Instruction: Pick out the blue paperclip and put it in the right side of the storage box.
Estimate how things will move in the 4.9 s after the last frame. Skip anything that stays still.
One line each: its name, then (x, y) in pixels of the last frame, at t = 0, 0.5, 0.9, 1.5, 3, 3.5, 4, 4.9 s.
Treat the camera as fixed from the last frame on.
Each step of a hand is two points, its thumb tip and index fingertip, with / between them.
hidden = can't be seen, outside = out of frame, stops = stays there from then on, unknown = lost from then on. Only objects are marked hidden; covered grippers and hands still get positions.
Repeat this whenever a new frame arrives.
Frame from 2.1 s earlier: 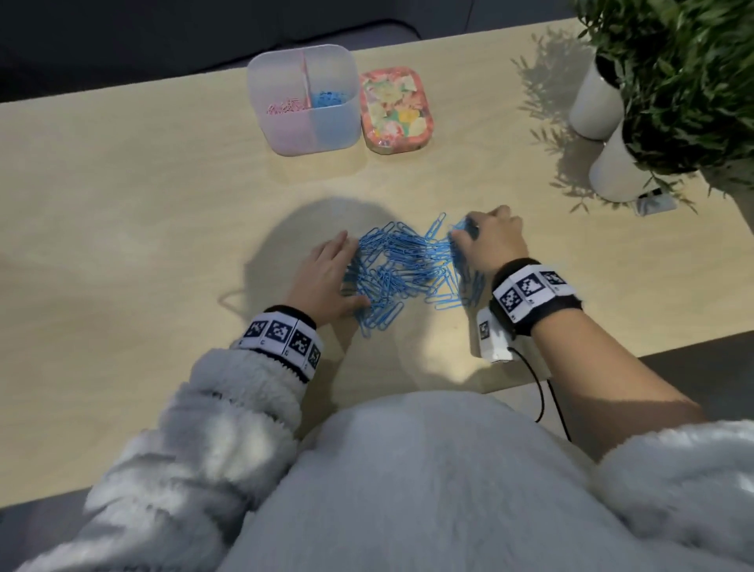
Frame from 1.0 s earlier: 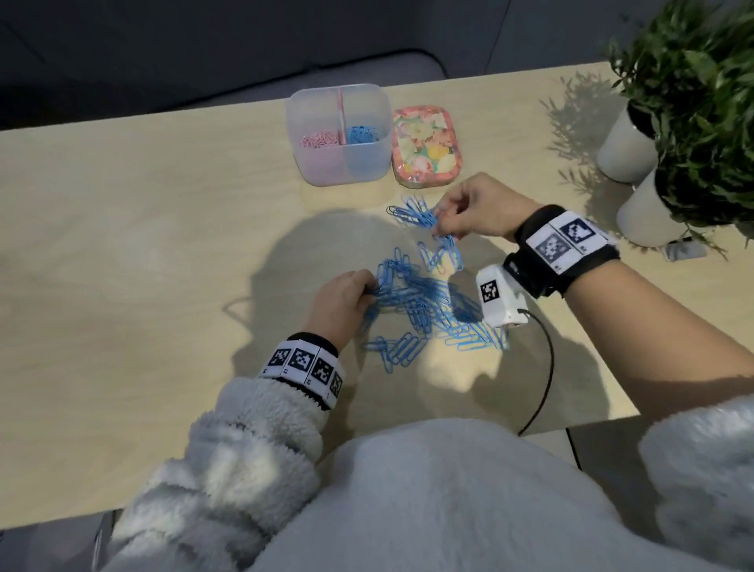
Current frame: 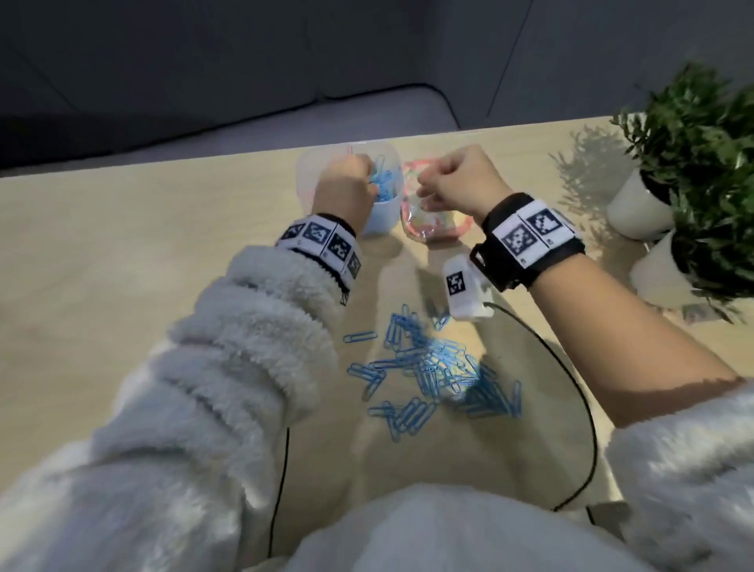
bunch of blue paperclips: hidden hidden hidden hidden hidden (457, 375) (421, 370) (434, 298)
bunch of blue paperclips: hidden hidden hidden hidden hidden hidden (394, 384) (383, 352)
left hand: (367, 185)/(364, 177) (372, 306)/(369, 302) (377, 398)/(373, 348) (367, 364)/(366, 354) (390, 187)/(384, 170) (421, 434)/(402, 345) (396, 433)/(390, 341) (378, 359)/(378, 345)
right hand: (428, 181)/(425, 190) (475, 307)/(472, 304) (386, 362)/(392, 321) (424, 350)/(405, 347) (500, 310)/(497, 314) (449, 412)/(456, 362) (413, 421)/(423, 352) (436, 308)/(449, 302)

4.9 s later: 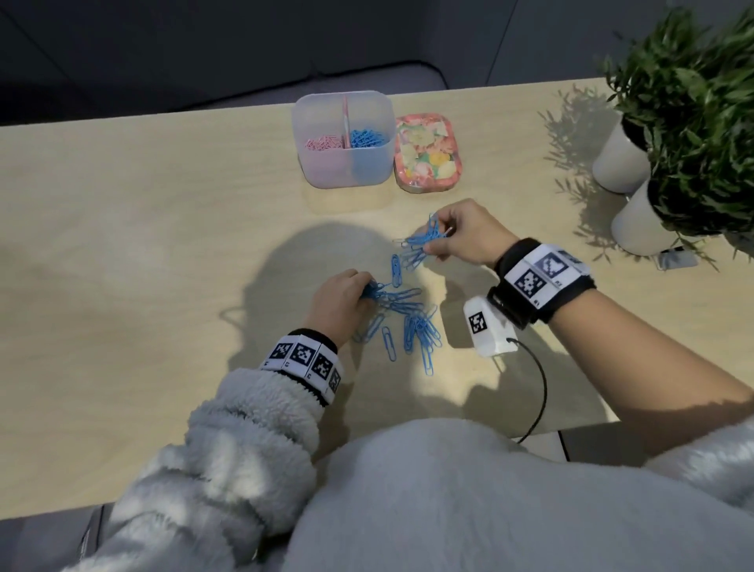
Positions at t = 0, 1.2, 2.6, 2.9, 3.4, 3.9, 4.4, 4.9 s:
bunch of blue paperclips: (375, 291) (381, 128) hidden hidden hidden hidden hidden hidden
bunch of blue paperclips: hidden hidden (396, 318) (403, 315) (411, 255) (376, 98) hidden hidden
bunch of blue paperclips: hidden hidden (382, 315) (388, 317) (389, 307) (381, 300) hidden hidden
left hand: (371, 297)/(371, 285) (378, 136)/(365, 125) (381, 325)/(378, 304) (374, 324)/(379, 313) (371, 309)/(374, 300) (374, 303)/(370, 300) (362, 147)/(366, 150) (374, 170)/(374, 171)
right hand: (426, 248)/(438, 244) (452, 229)/(444, 240) (400, 327)/(386, 300) (410, 310)/(401, 307) (416, 265)/(417, 266) (379, 110)/(381, 104) (419, 112)/(400, 107) (452, 298)/(458, 291)

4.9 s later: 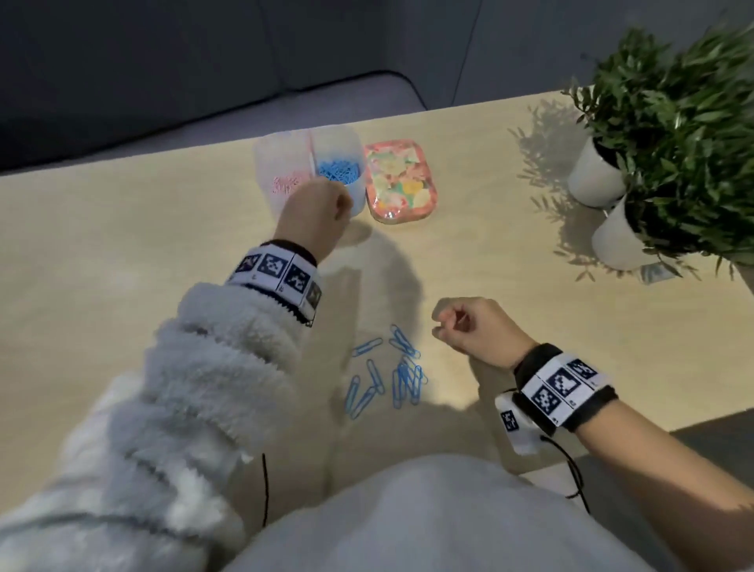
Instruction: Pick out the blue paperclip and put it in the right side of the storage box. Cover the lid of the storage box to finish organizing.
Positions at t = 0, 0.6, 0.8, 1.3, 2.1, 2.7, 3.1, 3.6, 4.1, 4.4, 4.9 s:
bunch of blue paperclips: hidden (400, 356) (402, 362) (387, 364) (434, 382) (408, 352) (440, 342) (414, 373) (363, 155) hidden hidden
bunch of blue paperclips: hidden (368, 363) (367, 366) (370, 366) (355, 369) (359, 365) (337, 338) (363, 357) (308, 289) (292, 189) hidden
left hand: (344, 213)/(345, 212) (370, 378)/(362, 348) (382, 418)/(360, 348) (374, 379)/(365, 355) (364, 400)/(358, 346) (349, 370)/(348, 356) (342, 346)/(346, 353) (369, 359)/(356, 356) (311, 282)/(325, 276) (299, 192)/(310, 183) (326, 120)/(342, 137)
right hand: (437, 337)/(442, 331) (395, 378)/(396, 340) (395, 392)/(392, 341) (391, 364)/(392, 357) (420, 398)/(434, 393) (397, 370)/(404, 364) (432, 352)/(426, 347) (410, 384)/(419, 382) (345, 142)/(337, 142) (336, 98)/(314, 138) (418, 166)/(417, 165)

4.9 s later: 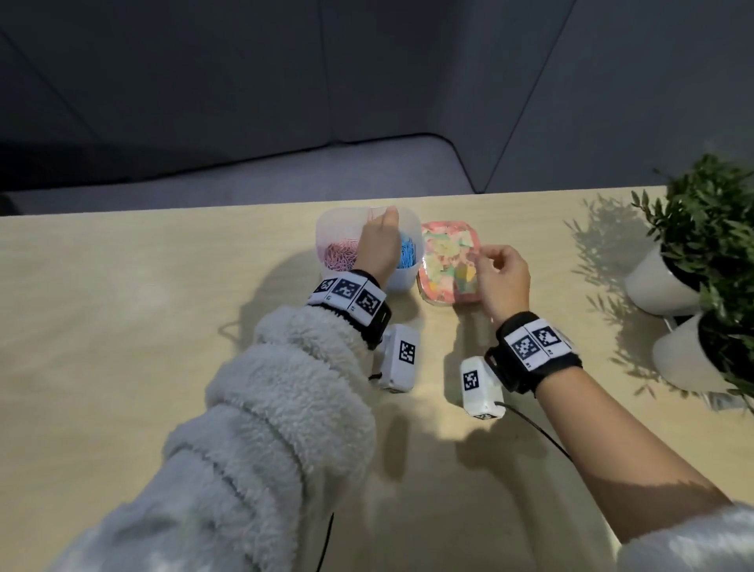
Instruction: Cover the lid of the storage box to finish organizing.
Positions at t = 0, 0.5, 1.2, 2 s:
translucent divided storage box: (369, 248) (366, 265) (384, 340) (392, 336)
pink floral lid: (449, 262) (457, 269) (387, 318) (392, 312)
left hand: (395, 207)/(405, 221) (330, 267)/(318, 252) (315, 340)/(316, 314) (336, 285)/(346, 282)
right hand: (477, 255)/(475, 253) (425, 310)/(489, 264) (433, 376)/(394, 286) (424, 278)/(415, 271)

